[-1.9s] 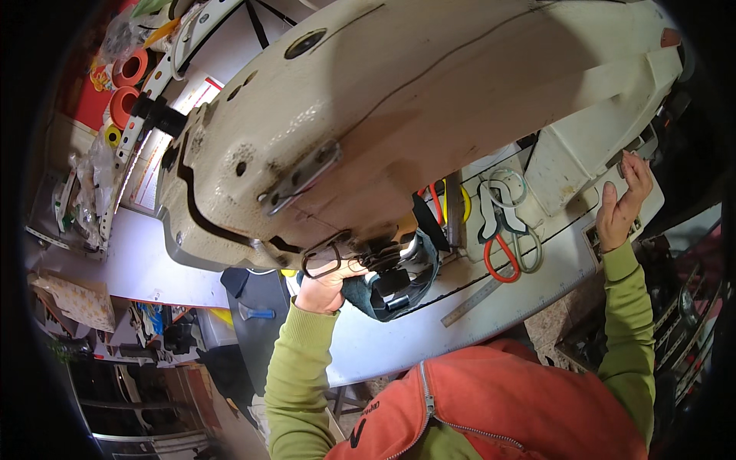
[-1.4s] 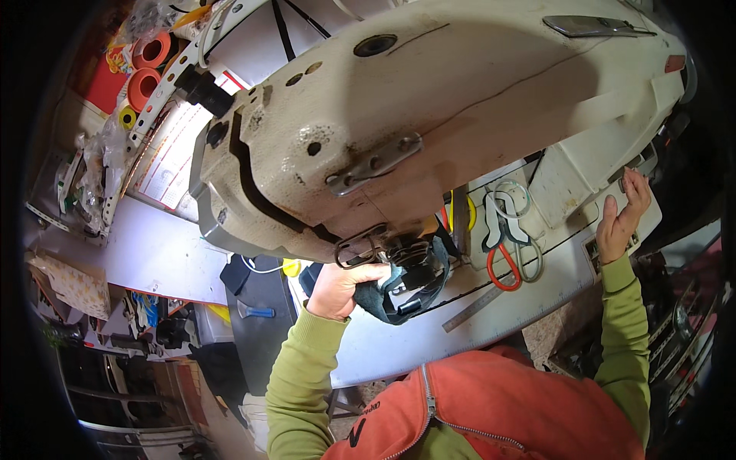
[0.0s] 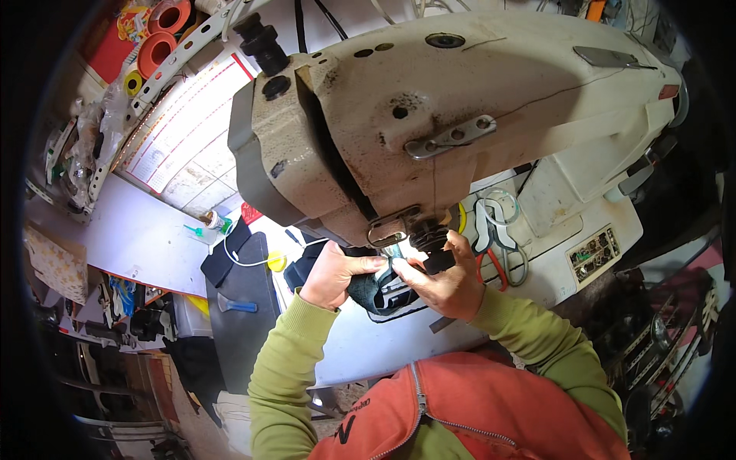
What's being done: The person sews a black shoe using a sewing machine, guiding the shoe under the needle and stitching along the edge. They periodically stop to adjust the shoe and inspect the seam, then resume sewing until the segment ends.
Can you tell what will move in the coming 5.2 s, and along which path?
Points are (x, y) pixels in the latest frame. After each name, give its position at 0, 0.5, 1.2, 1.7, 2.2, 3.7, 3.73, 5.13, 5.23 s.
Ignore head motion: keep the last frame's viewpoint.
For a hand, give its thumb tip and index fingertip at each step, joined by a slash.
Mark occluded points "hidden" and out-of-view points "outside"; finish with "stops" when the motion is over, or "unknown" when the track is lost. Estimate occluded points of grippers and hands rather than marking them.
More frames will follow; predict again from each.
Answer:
black shoe upper: (374, 290) (377, 288) (378, 285) (366, 278) (360, 272) (372, 274) stops
left hand: (383, 261)/(384, 237) (382, 258)/(382, 228) (380, 259)/(377, 234) (374, 267)/(377, 246) stops
right hand: (412, 277)/(403, 270) (413, 266)/(398, 263) (422, 262)/(412, 249) (409, 293)/(402, 278) (400, 300)/(383, 276) (427, 283)/(414, 271) (428, 281)/(416, 270) (429, 222)/(434, 215) (418, 213)/(407, 209)

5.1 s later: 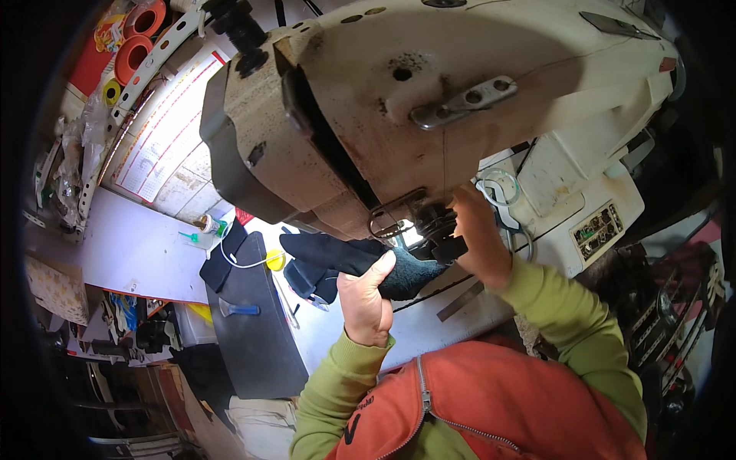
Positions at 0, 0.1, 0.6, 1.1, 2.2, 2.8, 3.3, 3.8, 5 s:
black shoe upper: (374, 262) (373, 262) (372, 261) (381, 265) (391, 263) (392, 262) (395, 263) (394, 261) (406, 279)
left hand: (389, 258)/(377, 242) (388, 258)/(376, 242) (383, 257)/(375, 237) (383, 253)/(368, 226) (374, 244)/(366, 219) (375, 244)/(366, 220) (376, 249)/(369, 230) (368, 241)/(374, 229) (348, 328)/(342, 314)
right hand: (428, 208)/(433, 200) (416, 200)/(404, 196) (406, 186)/(373, 184) (396, 175)/(367, 179) (558, 177)/(554, 162) (597, 169)/(614, 151) (606, 168)/(626, 144) (652, 19)/(646, 19) (487, 291)/(483, 282)

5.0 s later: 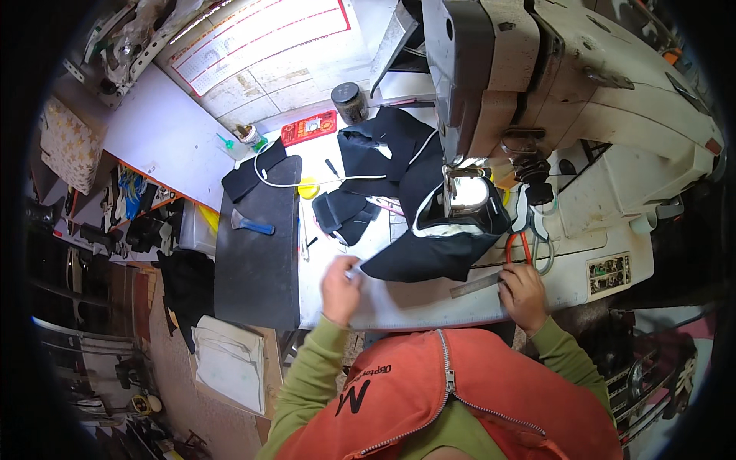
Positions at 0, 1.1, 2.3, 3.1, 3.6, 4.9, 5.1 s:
black shoe upper: (435, 244) (435, 244) (417, 261) (406, 250) (416, 254) (427, 255) (436, 248)
small metal thread snips: hidden hidden (485, 256) (452, 264) (466, 255) (521, 232) (516, 228)
left hand: (358, 278)/(357, 262) (324, 229)/(320, 229) (462, 275)/(468, 235) (443, 281)/(426, 275) (417, 266)/(418, 254) (417, 236)/(409, 213) (432, 212)/(427, 188)
right hand: (502, 286)/(502, 275) (479, 300)/(481, 288) (462, 275)/(461, 260) (456, 272)/(472, 266) (471, 264)/(482, 256) (523, 242)/(529, 234) (510, 232)/(519, 216)

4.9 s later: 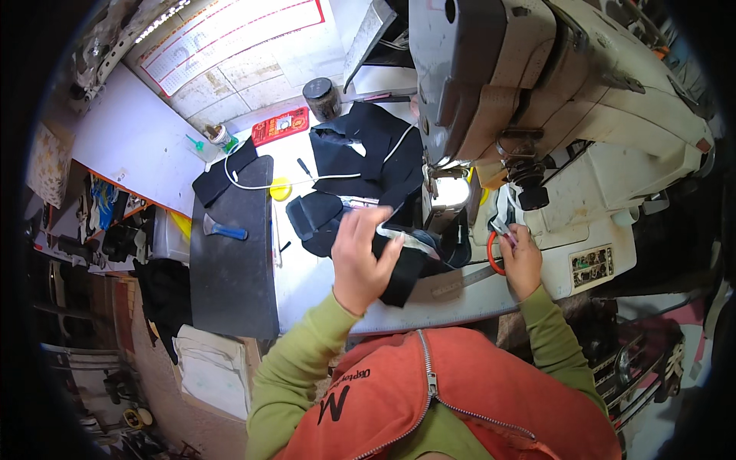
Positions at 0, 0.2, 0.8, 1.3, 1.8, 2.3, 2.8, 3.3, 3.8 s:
black shoe upper: (408, 255) (416, 247) (433, 225) (436, 231) (432, 233) (428, 217) (404, 217) (388, 217) (338, 307)
left hand: (398, 237)/(390, 213) (412, 211)/(407, 186) (409, 166)/(412, 157) (403, 179)/(414, 163) (408, 176)/(415, 161) (400, 168)/(403, 154) (368, 198)/(369, 191) (337, 257)/(337, 253) (319, 289)/(320, 270)
right hand: (505, 239)/(512, 230) (494, 229)/(502, 213) (468, 199)/(473, 182) (478, 207)/(482, 200) (474, 220)/(476, 214) (480, 193)/(475, 168) (470, 204)/(473, 192) (463, 255)/(473, 216) (389, 285)/(387, 246)

